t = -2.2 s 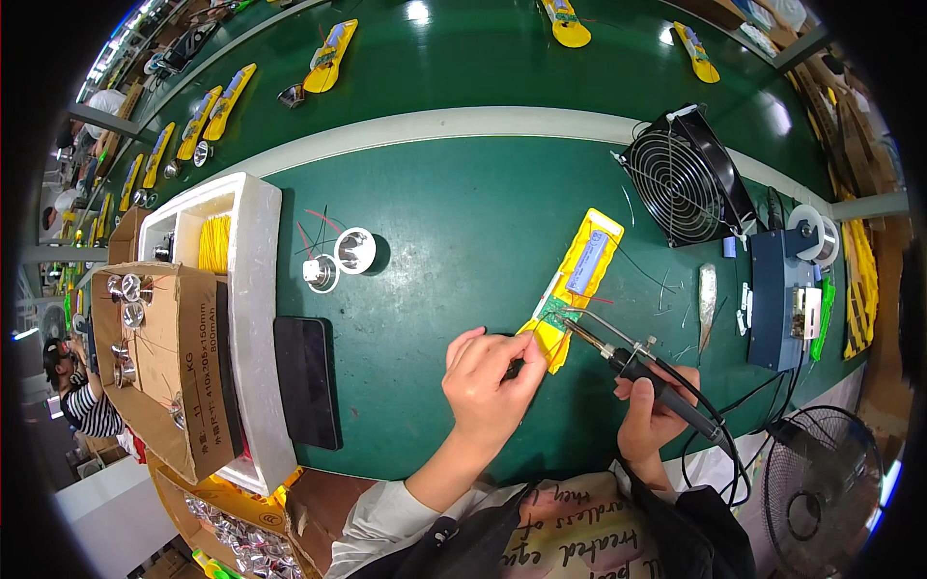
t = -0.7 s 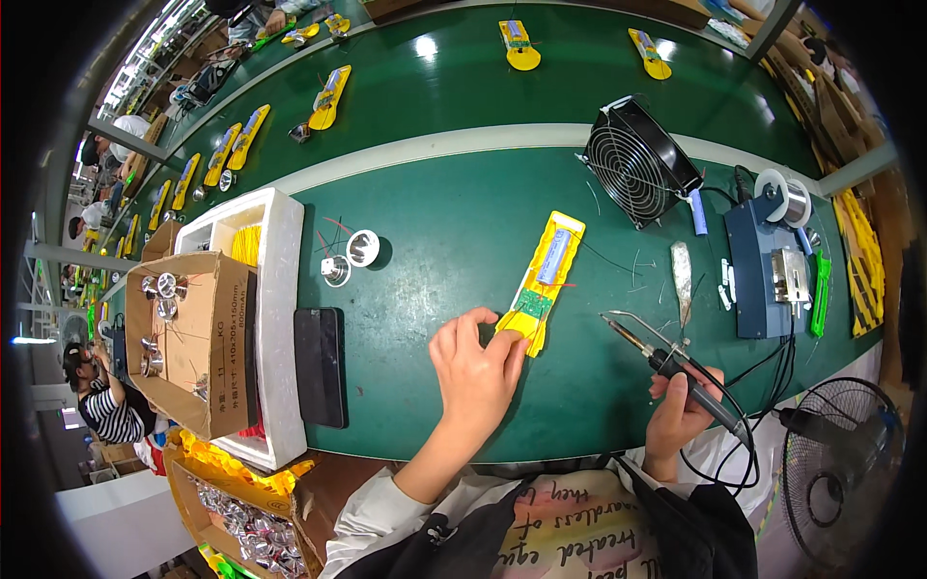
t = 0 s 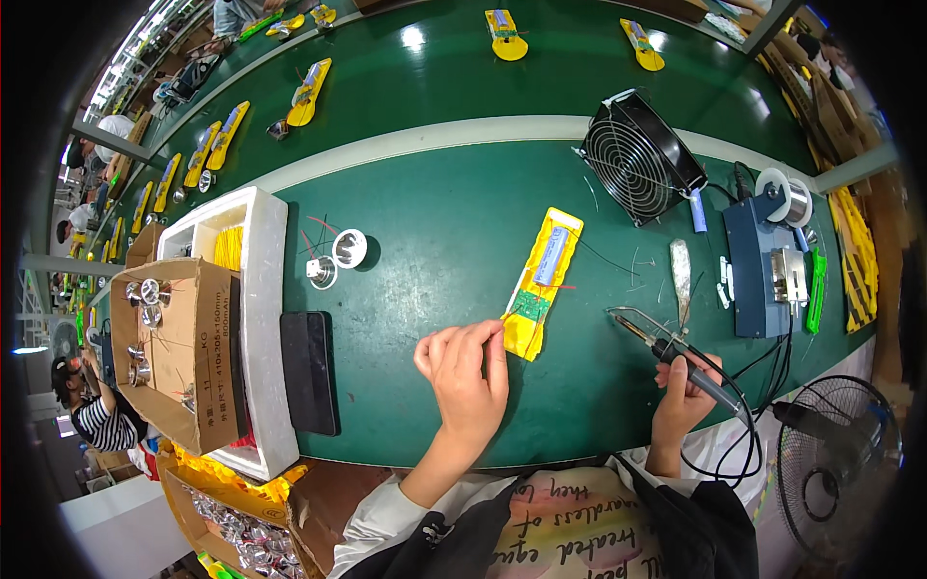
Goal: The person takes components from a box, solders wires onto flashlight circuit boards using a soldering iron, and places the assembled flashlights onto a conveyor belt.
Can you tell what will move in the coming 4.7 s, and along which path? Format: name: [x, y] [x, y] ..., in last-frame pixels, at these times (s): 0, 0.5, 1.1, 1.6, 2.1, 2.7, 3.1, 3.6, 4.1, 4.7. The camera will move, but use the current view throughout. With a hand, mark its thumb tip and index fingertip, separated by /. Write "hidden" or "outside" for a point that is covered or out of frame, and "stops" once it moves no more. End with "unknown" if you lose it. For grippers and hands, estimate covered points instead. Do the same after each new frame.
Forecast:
soldering iron: [688, 369] [657, 372] [635, 368] [631, 369] [631, 370] [653, 383] [671, 395] [705, 369] [713, 369] [734, 367]
yellow flashlight body with circuit board: [540, 282] [540, 282] [540, 282] [540, 282] [540, 282] [539, 283] [541, 286] [451, 165] [376, 59] [349, 70]
yellow flashlight body with circuit board: [505, 35] [505, 35] [505, 35] [505, 35] [505, 35] [505, 35] [505, 35] [505, 35] [505, 35] [503, 71]
silver reflector with wires: hidden hidden hidden hidden hidden hidden hidden hidden [359, 111] [323, 105]
left hand: [497, 336]/[495, 329] [512, 336]/[508, 332] [522, 339]/[516, 333] [522, 338]/[515, 336] [521, 337]/[516, 333] [516, 334]/[510, 329] [516, 338]/[501, 326] [447, 208]/[417, 201] [419, 46]/[394, 46] [500, 127]/[480, 120]
right hand: [677, 359]/[686, 352] [659, 373]/[669, 361] [632, 366]/[647, 356] [625, 366]/[645, 359] [622, 368]/[644, 362] [645, 383]/[662, 371] [665, 394]/[677, 383] [707, 366]/[711, 360] [709, 362]/[715, 359] [736, 365]/[736, 361]

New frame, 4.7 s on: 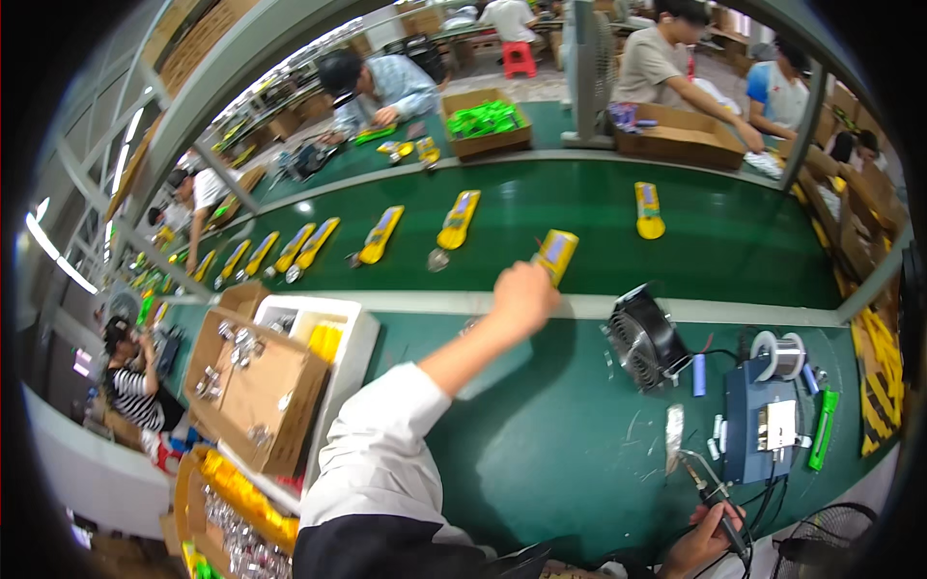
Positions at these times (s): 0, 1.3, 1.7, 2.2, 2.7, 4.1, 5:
soldering iron: [717, 507] [676, 487] [623, 453] [614, 452] [614, 454] [670, 483] [625, 454]
yellow flashlight body with circuit board: [553, 259] [548, 394] stops
silver reflector with wires: hidden [488, 457] hidden hidden hidden [506, 447] hidden
left hand: [551, 298]/[537, 290] [511, 436]/[510, 433] [527, 437]/[525, 431] [531, 437]/[527, 433] [530, 437]/[527, 433] [526, 457]/[526, 444] [530, 436]/[527, 435]
right hand: [719, 505]/[720, 502] [674, 481]/[683, 477] [621, 453]/[631, 445] [609, 451]/[627, 446] [608, 453]/[627, 448] [668, 476]/[678, 473] [619, 452]/[636, 447]

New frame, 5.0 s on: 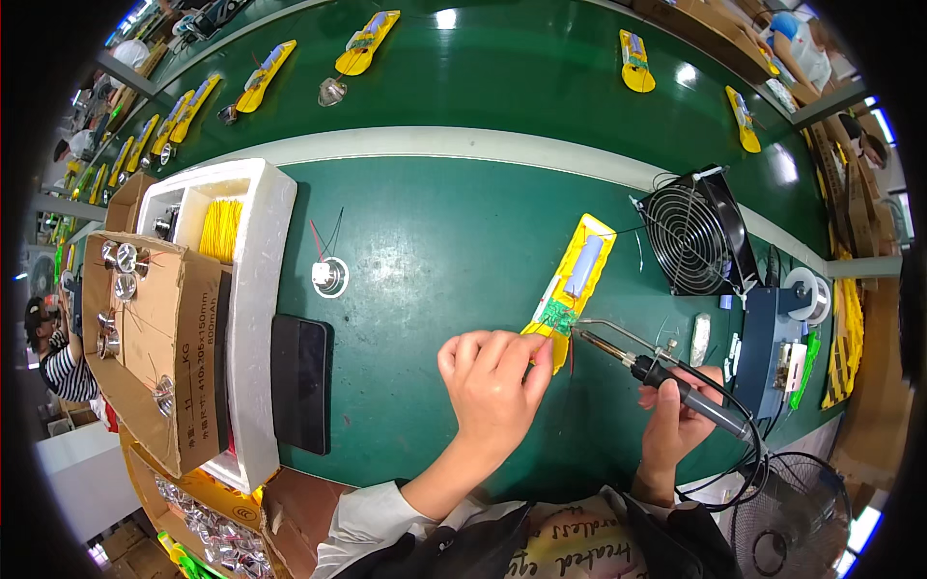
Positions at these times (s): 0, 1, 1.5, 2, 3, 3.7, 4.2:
soldering iron: [671, 384] [662, 380] [657, 378] [657, 378] [654, 384] [683, 426] [685, 429]

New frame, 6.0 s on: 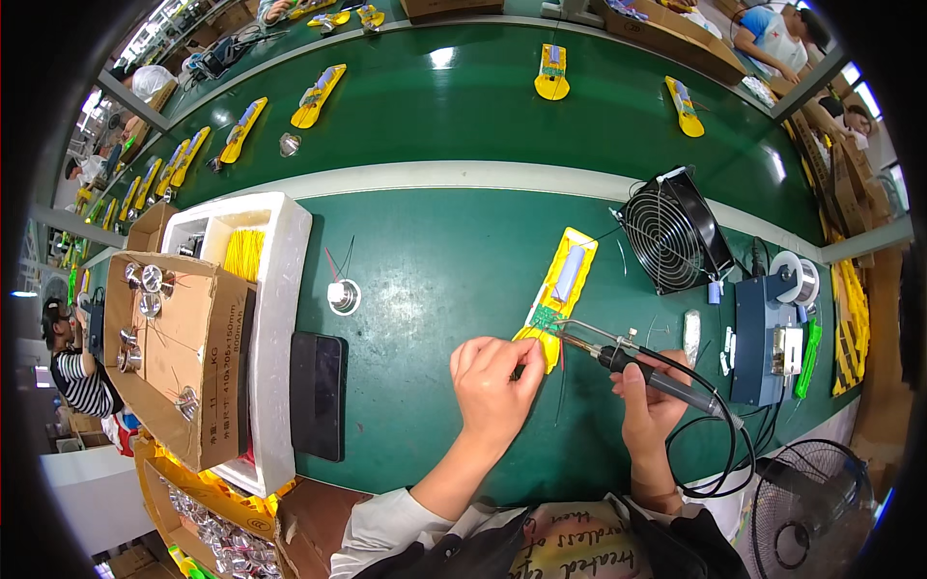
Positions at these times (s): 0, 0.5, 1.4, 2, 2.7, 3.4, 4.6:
soldering iron: [639, 371] [673, 392] [697, 418] [700, 406] [709, 432] [708, 425] [687, 398]
yellow flashlight body with circuit board: [558, 297] [557, 296] [549, 283] [428, 77] [400, 90] stops
yellow flashlight body with circuit board: [552, 72] [552, 72] [552, 72] [552, 72] [529, 72] [540, 317] [540, 317]
silver reflector with wires: [343, 295] [343, 295] [343, 295] [343, 295] [343, 295] [343, 295] [483, 394]
left hand: [531, 348]/[530, 350] [528, 345]/[527, 346] [528, 323]/[500, 293] [433, 95]/[415, 85] [519, 98]/[509, 96] [493, 338]/[479, 330] [503, 372]/[501, 370]
right hand: [626, 369]/[635, 357] [664, 390]/[679, 383] [694, 417]/[702, 414] [697, 404]/[704, 403] [711, 430]/[717, 427] [716, 421]/[713, 414] [686, 391]/[692, 385]

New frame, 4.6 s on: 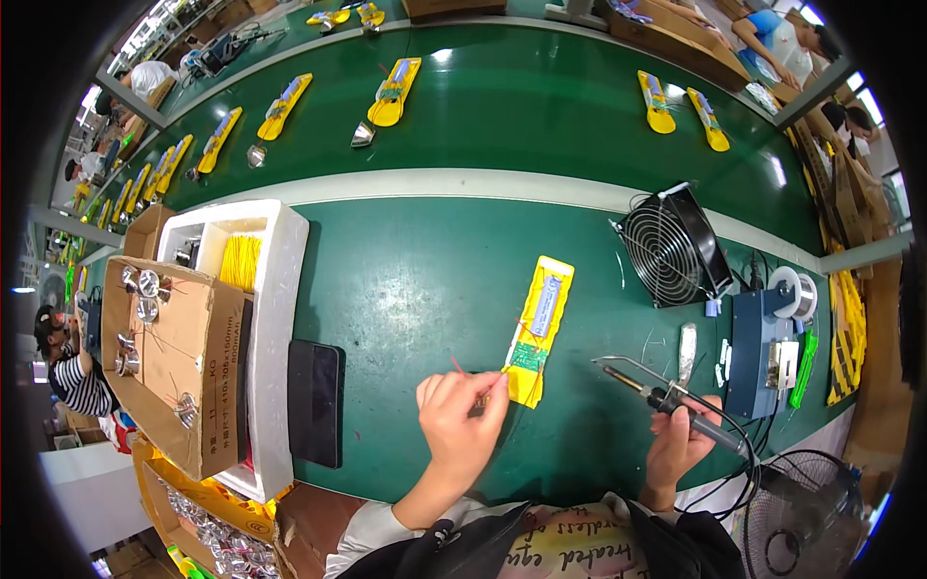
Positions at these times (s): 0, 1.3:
soldering iron: [681, 411] [625, 400]
right hand: [679, 405]/[686, 398] [621, 403]/[635, 389]

